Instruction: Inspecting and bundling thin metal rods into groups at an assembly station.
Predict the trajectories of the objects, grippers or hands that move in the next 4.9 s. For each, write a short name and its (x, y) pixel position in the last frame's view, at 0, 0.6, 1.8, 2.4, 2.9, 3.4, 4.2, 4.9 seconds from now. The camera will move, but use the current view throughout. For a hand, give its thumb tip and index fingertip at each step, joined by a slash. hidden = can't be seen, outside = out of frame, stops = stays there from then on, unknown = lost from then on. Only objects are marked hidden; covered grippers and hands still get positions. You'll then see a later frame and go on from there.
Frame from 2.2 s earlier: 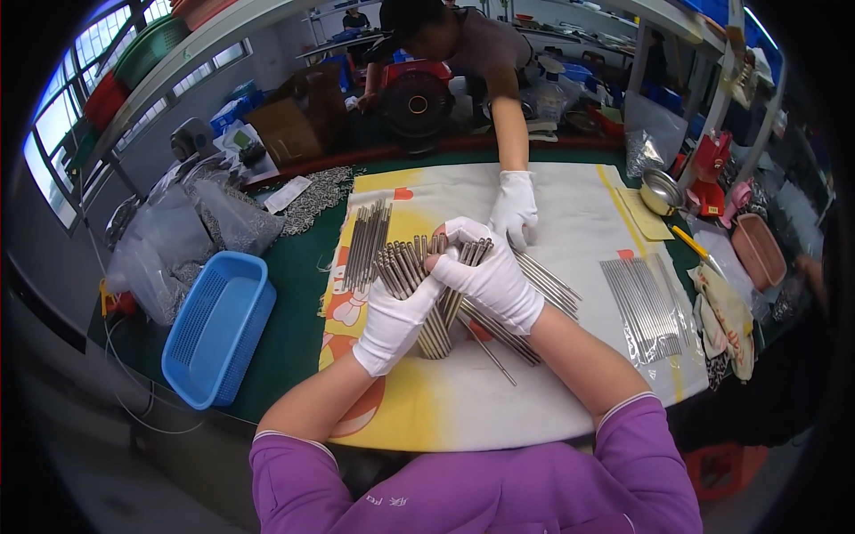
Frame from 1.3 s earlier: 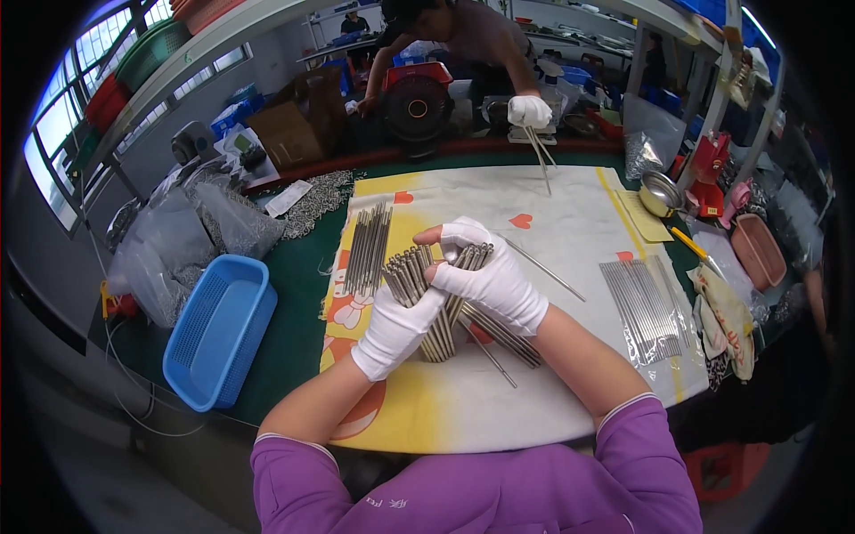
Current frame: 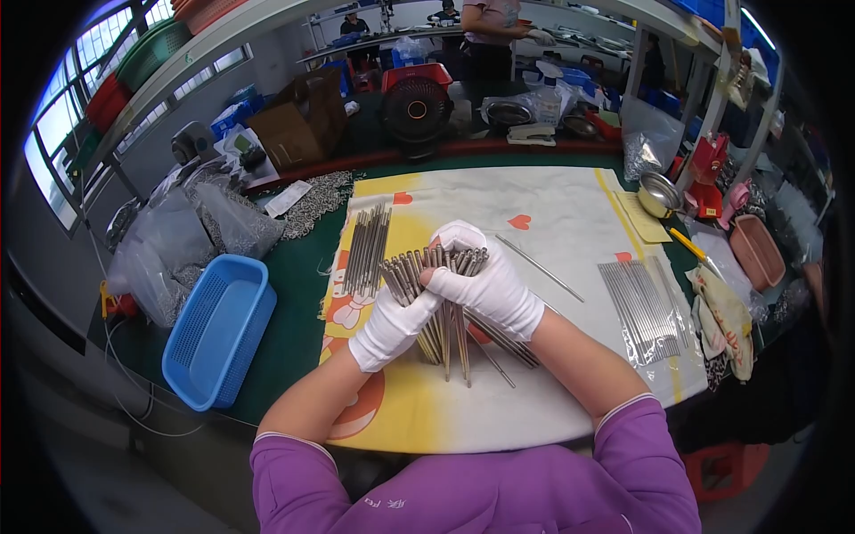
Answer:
bundle of thin metal rods: (438, 304) (442, 308) (444, 317) (447, 319) (450, 319) (449, 316) (417, 327) (589, 432)
left hand: (438, 286)/(443, 268) (439, 288)/(445, 274) (439, 295)/(452, 277) (437, 294)/(456, 272) (439, 300)/(460, 280) (469, 337)/(472, 297) (447, 365)/(457, 357) (562, 376)/(571, 372)
right hand: (427, 277)/(433, 259) (428, 282)/(431, 261) (424, 294)/(423, 275) (424, 292)/(424, 271) (430, 294)/(426, 272) (421, 321)/(403, 270) (387, 335)/(386, 311) (598, 421)/(552, 429)

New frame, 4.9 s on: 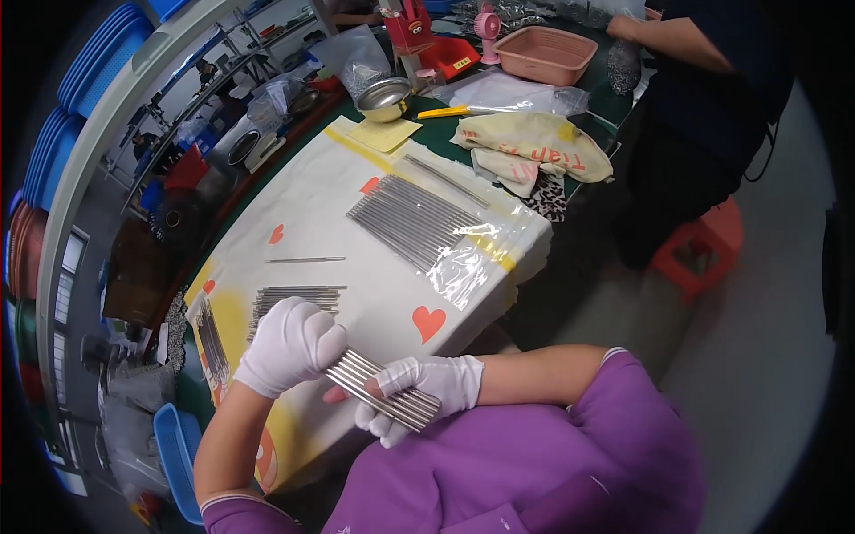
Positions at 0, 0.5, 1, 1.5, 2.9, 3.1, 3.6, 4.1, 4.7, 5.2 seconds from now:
bundle of thin metal rods: (371, 383) (576, 315) (548, 315) (521, 314) (409, 202) (402, 197) (391, 202) (391, 202) (391, 202) hidden
bundle of thin metal rods: (299, 299) (299, 299) (299, 299) (299, 299) (299, 299) (299, 299) (301, 316) (311, 306) (290, 321) (276, 314)
clear plastic bag of rods: (427, 230) (431, 219) (427, 212) (418, 214) (398, 214) (417, 211) stops
left hand: (336, 345)/(328, 342) (476, 288)/(465, 257) (464, 249)/(450, 253) (467, 260)/(458, 274) (463, 276)/(453, 268) (333, 329)/(340, 297) (285, 345)/(272, 314) (296, 339)/(270, 306) (296, 340)/(262, 306) (283, 339)/(254, 303)
right hand: (368, 371)/(338, 399) (562, 339)/(546, 334) unknown

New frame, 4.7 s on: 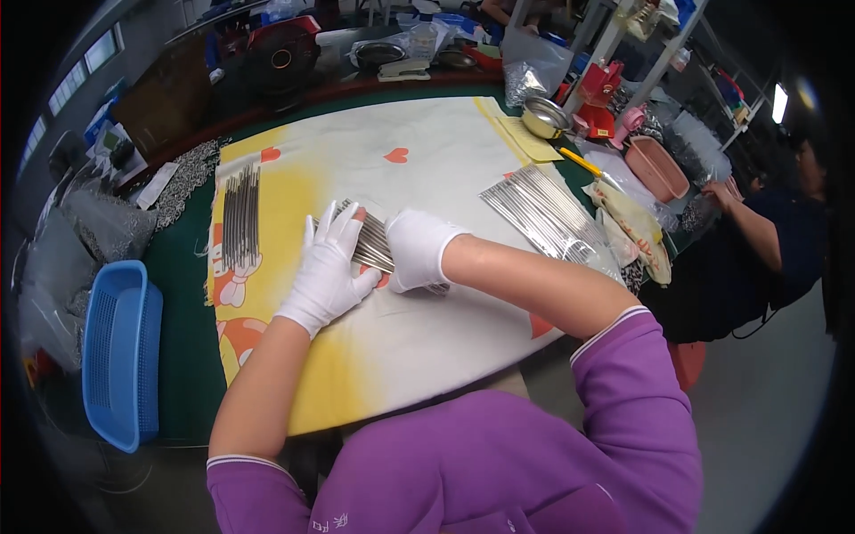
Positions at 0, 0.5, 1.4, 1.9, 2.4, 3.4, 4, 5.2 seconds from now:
bundle of thin metal rods: (381, 246) (360, 228) (437, 233) (429, 223) (429, 217) (437, 237) (395, 210) (443, 222)
left hand: (374, 270)/(357, 210) (351, 259)/(346, 202) (512, 234)/(482, 144) (457, 182)/(461, 170) (466, 190)/(468, 189) (490, 230)/(492, 230) (379, 142)/(383, 157) (485, 209)/(478, 198)
right hand: (401, 282)/(412, 254) (387, 258)/(388, 248) (411, 287)/(404, 275) (406, 285)/(405, 275) (410, 289)/(411, 281) (412, 293)/(415, 278) (416, 288)/(403, 235) (418, 280)/(416, 255)

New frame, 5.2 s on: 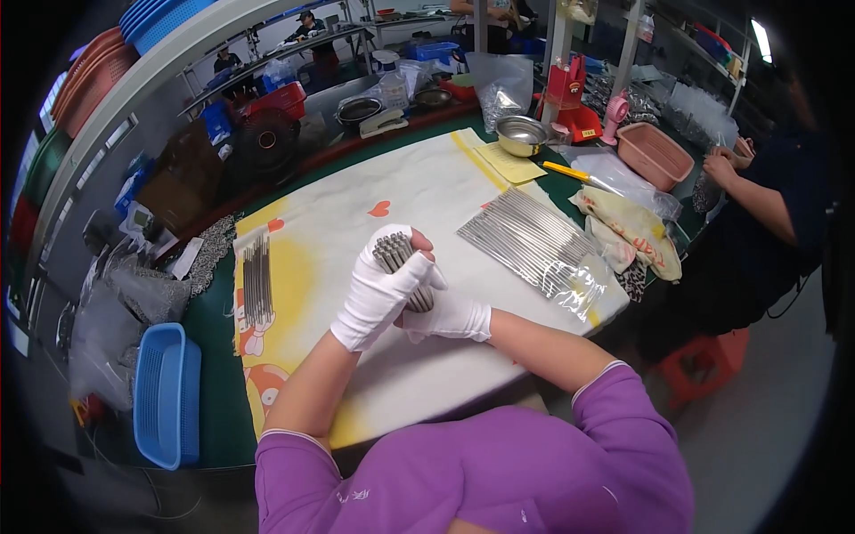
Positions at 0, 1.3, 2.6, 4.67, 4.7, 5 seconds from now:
bundle of thin metal rods: (403, 271) (401, 291) (406, 307) (404, 315) (404, 315) (403, 303)
left hand: (426, 256)/(421, 246) (429, 260)/(436, 244) (434, 321)/(445, 296) (434, 357)/(445, 328) (434, 357)/(444, 329) (433, 336)/(437, 316)
right hand: (396, 323)/(395, 301) (417, 239)/(414, 224) (431, 288)/(438, 273) (429, 321)/(430, 312) (428, 321)/(428, 311) (422, 303)/(423, 288)

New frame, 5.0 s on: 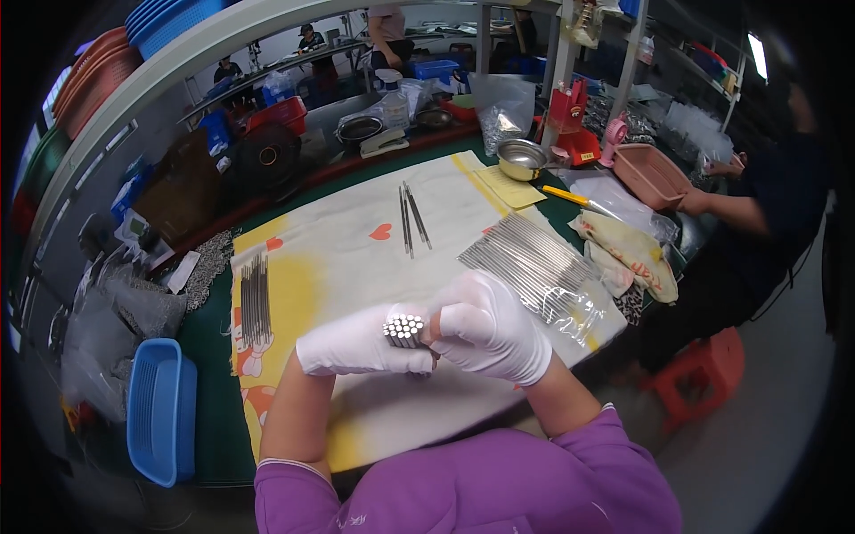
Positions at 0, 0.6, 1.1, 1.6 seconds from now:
left hand: (436, 366)/(439, 345) (423, 370)/(440, 339) (420, 358)/(430, 332) (430, 350)/(433, 322)

